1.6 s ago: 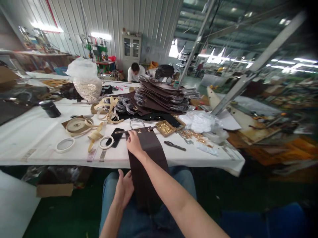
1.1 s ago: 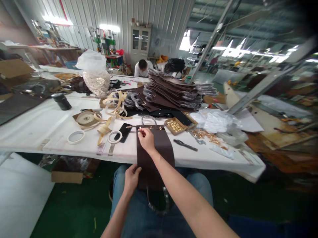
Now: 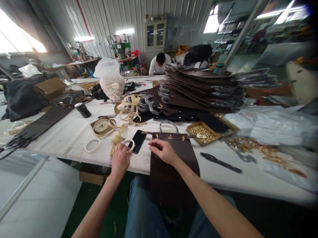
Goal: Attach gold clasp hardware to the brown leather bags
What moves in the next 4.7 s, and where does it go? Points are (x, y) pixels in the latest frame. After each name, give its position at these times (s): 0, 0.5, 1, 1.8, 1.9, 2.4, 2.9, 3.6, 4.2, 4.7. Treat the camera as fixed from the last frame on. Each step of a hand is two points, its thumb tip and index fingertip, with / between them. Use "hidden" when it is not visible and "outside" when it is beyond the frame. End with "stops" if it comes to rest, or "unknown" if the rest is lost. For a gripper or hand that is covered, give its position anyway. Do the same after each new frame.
small white tape roll: (128, 146) (144, 146) (147, 148) (145, 147) (144, 147) (127, 140) (128, 152) (120, 145) stops
left hand: (130, 152)/(131, 152) (147, 152)/(146, 154) (148, 151)/(146, 146) (149, 148)/(148, 152) (149, 148)/(148, 153) (135, 141)/(135, 138) (134, 159)/(132, 149) (168, 150)/(174, 140) (170, 145)/(173, 135) (170, 146)/(175, 136)
right hand: (149, 148)/(148, 146) (153, 147)/(149, 144) (155, 146)/(152, 148) (155, 146)/(154, 148) (155, 146)/(153, 148) (161, 138)/(159, 140) (170, 149)/(167, 140) (178, 144)/(174, 139) stops

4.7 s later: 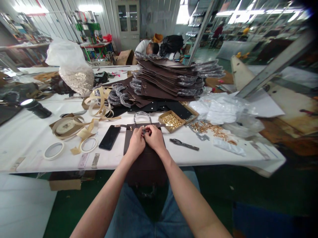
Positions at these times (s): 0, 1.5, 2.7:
right hand: (148, 133)/(145, 130) (145, 128)/(142, 126) (144, 128)/(141, 125)

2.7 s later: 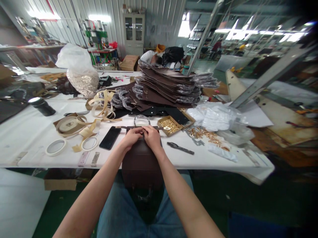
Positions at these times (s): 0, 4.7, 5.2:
left hand: (143, 137)/(148, 131) (127, 155)/(124, 157) unknown
right hand: (145, 130)/(141, 127) (144, 214)/(139, 207) (153, 144)/(153, 134)

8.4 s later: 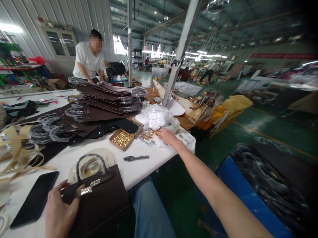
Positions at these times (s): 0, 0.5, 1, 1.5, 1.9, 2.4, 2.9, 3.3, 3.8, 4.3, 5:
brown leather bag: hidden (100, 207) (99, 209) (91, 209) stops
gold metal clasp: hidden hidden hidden (125, 218) (119, 231) (120, 230) (118, 235) outside (117, 237) outside outside
right hand: (160, 136)/(158, 137) (159, 136)/(157, 137) (161, 130)/(160, 131) (129, 219)/(126, 221) (129, 231)/(116, 231) (125, 222)/(125, 231) (124, 236)/(119, 237) (124, 237)/outside (124, 236)/outside outside outside

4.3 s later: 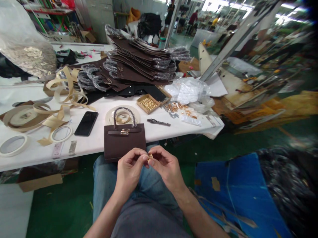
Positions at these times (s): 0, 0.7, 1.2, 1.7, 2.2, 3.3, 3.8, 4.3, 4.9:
brown leather bag: (125, 141) (125, 141) (125, 141) (124, 143) (121, 143) (122, 146) stops
gold metal clasp: (150, 157) (149, 159) (145, 157) (129, 149) (132, 136) (125, 133) (122, 135) stops
left hand: (148, 155)/(148, 158) (146, 156)/(147, 159) (143, 154)/(143, 156) (116, 138)/(117, 128) (109, 129)/(104, 129) (114, 132)/(115, 133) (114, 132)/(114, 134) stops
right hand: (149, 162)/(150, 157) (148, 162)/(148, 159) (144, 159)/(143, 157) (130, 151)/(128, 149) (131, 137)/(131, 135) (128, 134)/(123, 131) (124, 135)/(121, 135) (127, 134)/(122, 133) (124, 133)/(120, 133)

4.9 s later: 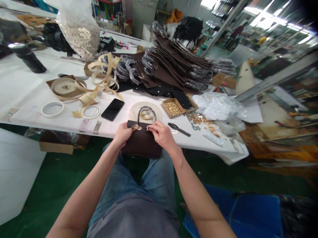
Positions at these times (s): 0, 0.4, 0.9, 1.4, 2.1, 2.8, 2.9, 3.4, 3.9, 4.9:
right hand: (150, 129)/(146, 128) (148, 131)/(144, 129) (148, 132)/(144, 133) (147, 131)/(145, 132) (151, 132)/(147, 129) (149, 132)/(149, 135) (149, 132)/(148, 136) (149, 131)/(148, 134) (147, 133)/(147, 137) (147, 134)/(146, 135)

